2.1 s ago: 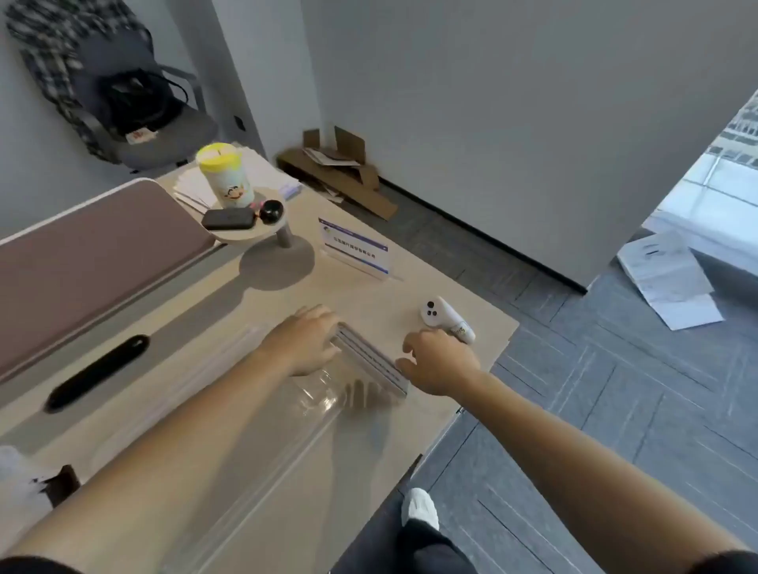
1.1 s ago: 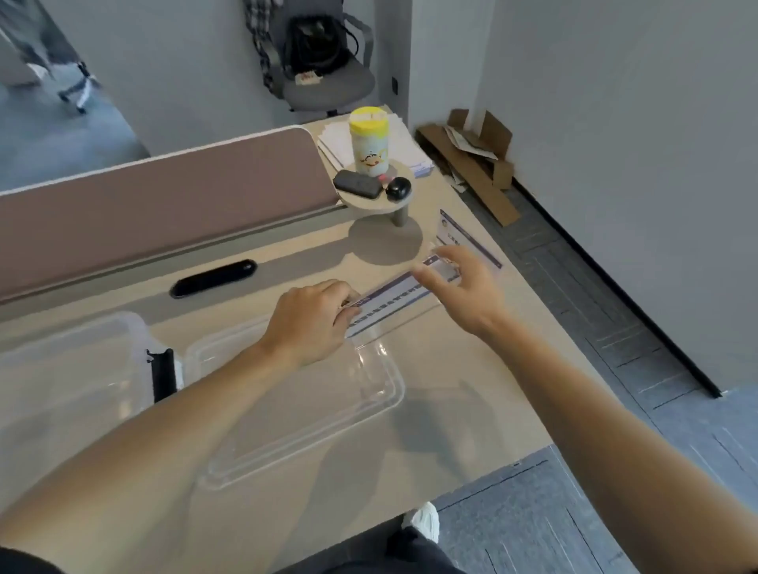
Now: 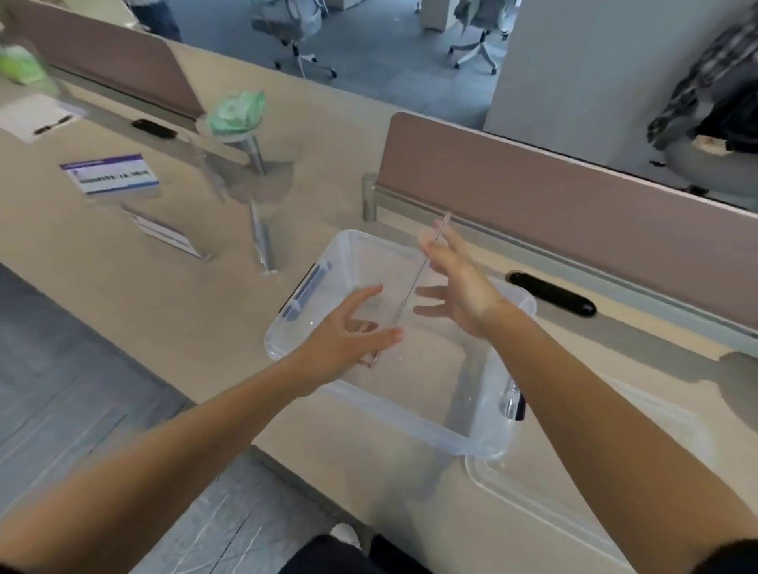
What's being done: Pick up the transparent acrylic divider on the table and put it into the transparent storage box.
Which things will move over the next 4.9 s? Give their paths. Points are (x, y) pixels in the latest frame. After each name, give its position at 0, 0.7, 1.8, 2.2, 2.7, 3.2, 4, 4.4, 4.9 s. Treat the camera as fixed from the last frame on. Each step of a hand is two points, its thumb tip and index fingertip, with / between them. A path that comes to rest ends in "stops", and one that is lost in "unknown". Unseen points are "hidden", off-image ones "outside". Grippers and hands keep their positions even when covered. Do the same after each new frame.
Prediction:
acrylic name sign holder: (409, 293) (356, 323) (345, 322) (338, 317) (331, 313) (337, 318) stops
left hand: (402, 333)/(386, 286) (306, 298)/(315, 274) (358, 268)/(358, 270) (337, 250)/(341, 230) (335, 247)/(341, 229) (373, 246)/(378, 236) outside outside outside
right hand: (416, 243)/(425, 230) (349, 286)/(370, 284) (322, 349)/(344, 329) (318, 345)/(342, 310) (310, 339)/(336, 304) (420, 284)/(425, 286) outside outside outside

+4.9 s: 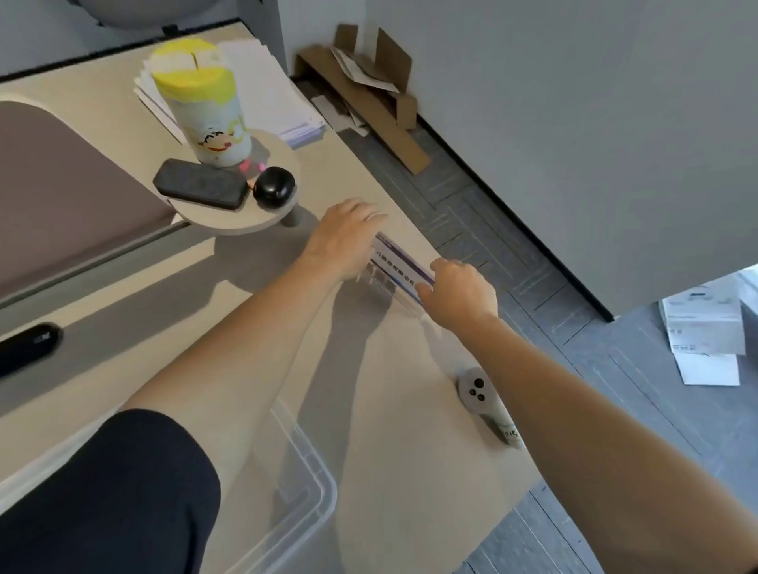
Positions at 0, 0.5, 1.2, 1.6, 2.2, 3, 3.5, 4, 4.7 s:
acrylic name sign holder: (399, 267) (408, 278) (348, 425) outside hidden outside outside outside outside
left hand: (370, 246)/(384, 214) (386, 256)/(384, 254) outside unknown
right hand: (422, 279)/(434, 276) (450, 281)/(459, 297) (482, 473)/(474, 417) unknown

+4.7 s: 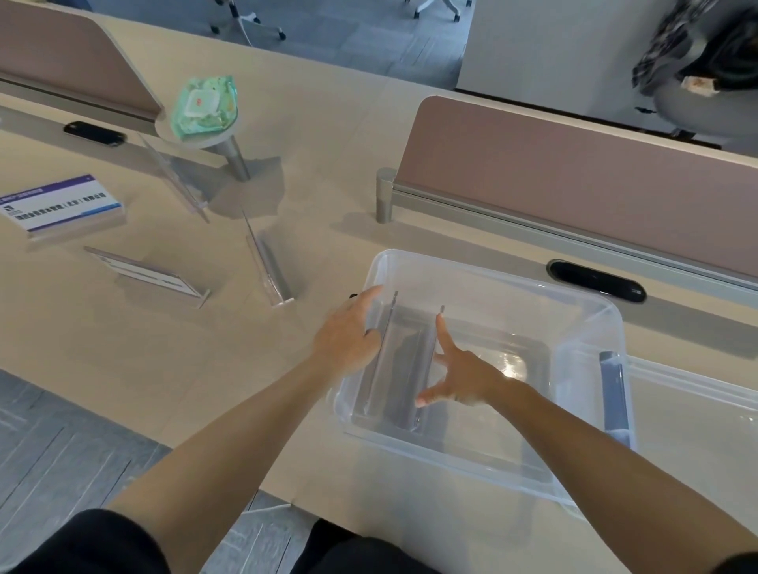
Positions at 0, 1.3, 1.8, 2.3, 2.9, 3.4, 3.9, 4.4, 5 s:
acrylic name sign holder: (426, 369) (404, 363) stops
acrylic name sign holder: (268, 260) (268, 260) (268, 260) (257, 246) (325, 181) (499, 259) (482, 357) (457, 382) (442, 369)
left hand: (366, 330)/(377, 287) (328, 311)/(329, 305) (279, 277)/(252, 281) (253, 282)/(259, 284) (321, 236)/(320, 247) (539, 322)/(465, 248) (490, 406)/(453, 337) (402, 365)/(416, 329) (406, 370)/(415, 331)
right hand: (410, 404)/(435, 311) (408, 279)/(414, 287) (274, 246)/(277, 238) (239, 228)/(259, 199) (300, 143)/(328, 121) (489, 218)/(484, 171) (506, 321)/(487, 327) (478, 346)/(469, 353) (439, 333)/(448, 343)

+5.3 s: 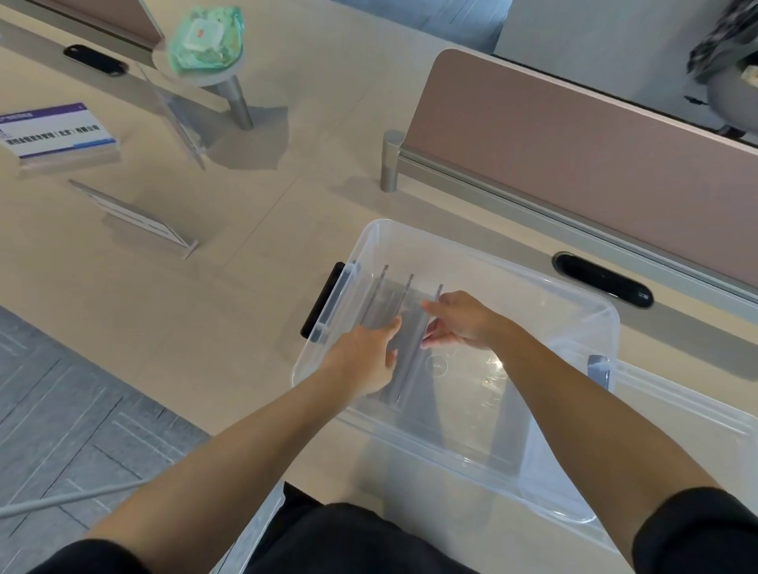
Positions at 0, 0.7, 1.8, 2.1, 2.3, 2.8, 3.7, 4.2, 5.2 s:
acrylic name sign holder: (418, 347) (416, 345) (428, 321) stops
acrylic name sign holder: (134, 218) (134, 218) (134, 218) (134, 218) (134, 218) (134, 218) (138, 224) (145, 211) (448, 354)
left hand: (396, 346)/(400, 308) (372, 336)/(372, 317) (278, 304)/(277, 303) (139, 317)/(147, 319) (3, 335)/(21, 329) outside (97, 208)/(106, 213) (114, 212)/(102, 216) (433, 421)/(445, 289)
right hand: (421, 304)/(426, 314) (420, 324)/(441, 270) (388, 291)/(400, 289) (234, 285)/(235, 293) (105, 284)/(113, 288) (88, 205)/(110, 200) (171, 220)/(169, 220) (166, 181)/(196, 152) (454, 289)/(480, 230)

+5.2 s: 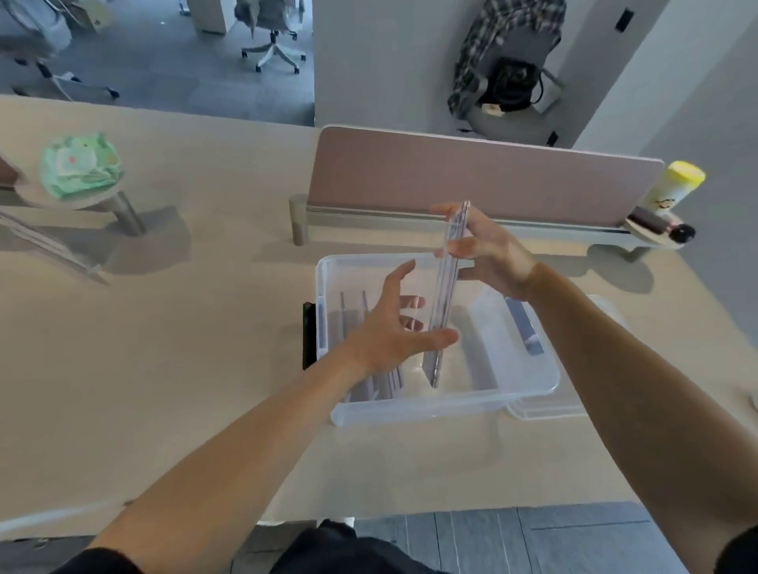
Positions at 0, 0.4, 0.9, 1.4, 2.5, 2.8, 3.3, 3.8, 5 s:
acrylic name sign holder: (445, 293) (448, 284) (455, 318) (433, 339) (423, 339) (416, 340) (415, 337) (418, 342) (408, 347)
left hand: (460, 332)/(419, 263) (470, 305)/(421, 262) (454, 328)/(421, 305) (459, 367)/(420, 351) (446, 377)/(393, 324) (437, 378)/(390, 326) (433, 381)/(390, 328) (423, 342)/(379, 323) outside
right hand: (436, 247)/(428, 216) (445, 241)/(442, 217) (453, 279)/(447, 274) (431, 312)/(428, 306) (412, 309)/(405, 302) (407, 307)/(400, 301) (406, 307)/(399, 302) (406, 291)/(406, 288) (61, 302)/(78, 305)

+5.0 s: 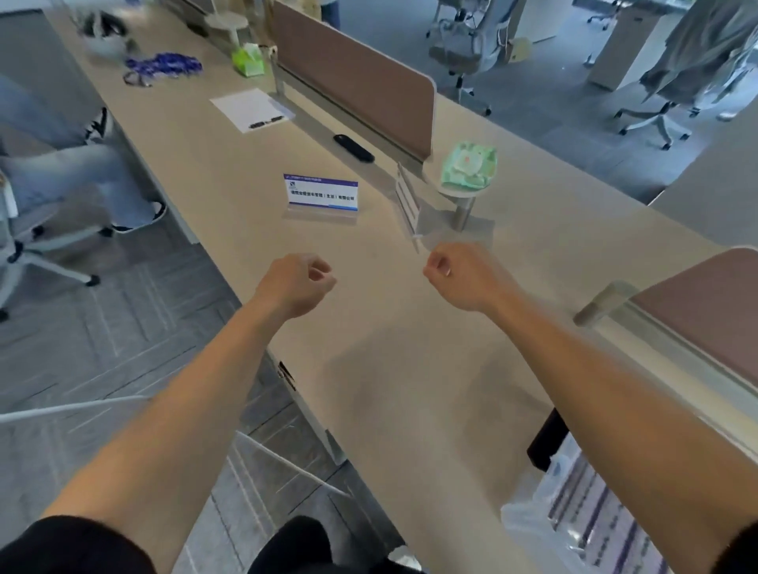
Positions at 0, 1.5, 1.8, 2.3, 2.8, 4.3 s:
acrylic name sign holder: (409, 204) (412, 204) (430, 210) (555, 282) (732, 442) outside
left hand: (335, 274)/(329, 270) (414, 178)/(405, 174) (433, 178)/(409, 168) (534, 252)/(524, 226) (665, 404)/(633, 398) outside
right hand: (429, 266)/(431, 273) (420, 212)/(424, 218) (449, 217)/(451, 223) (608, 293)/(595, 292) outside outside

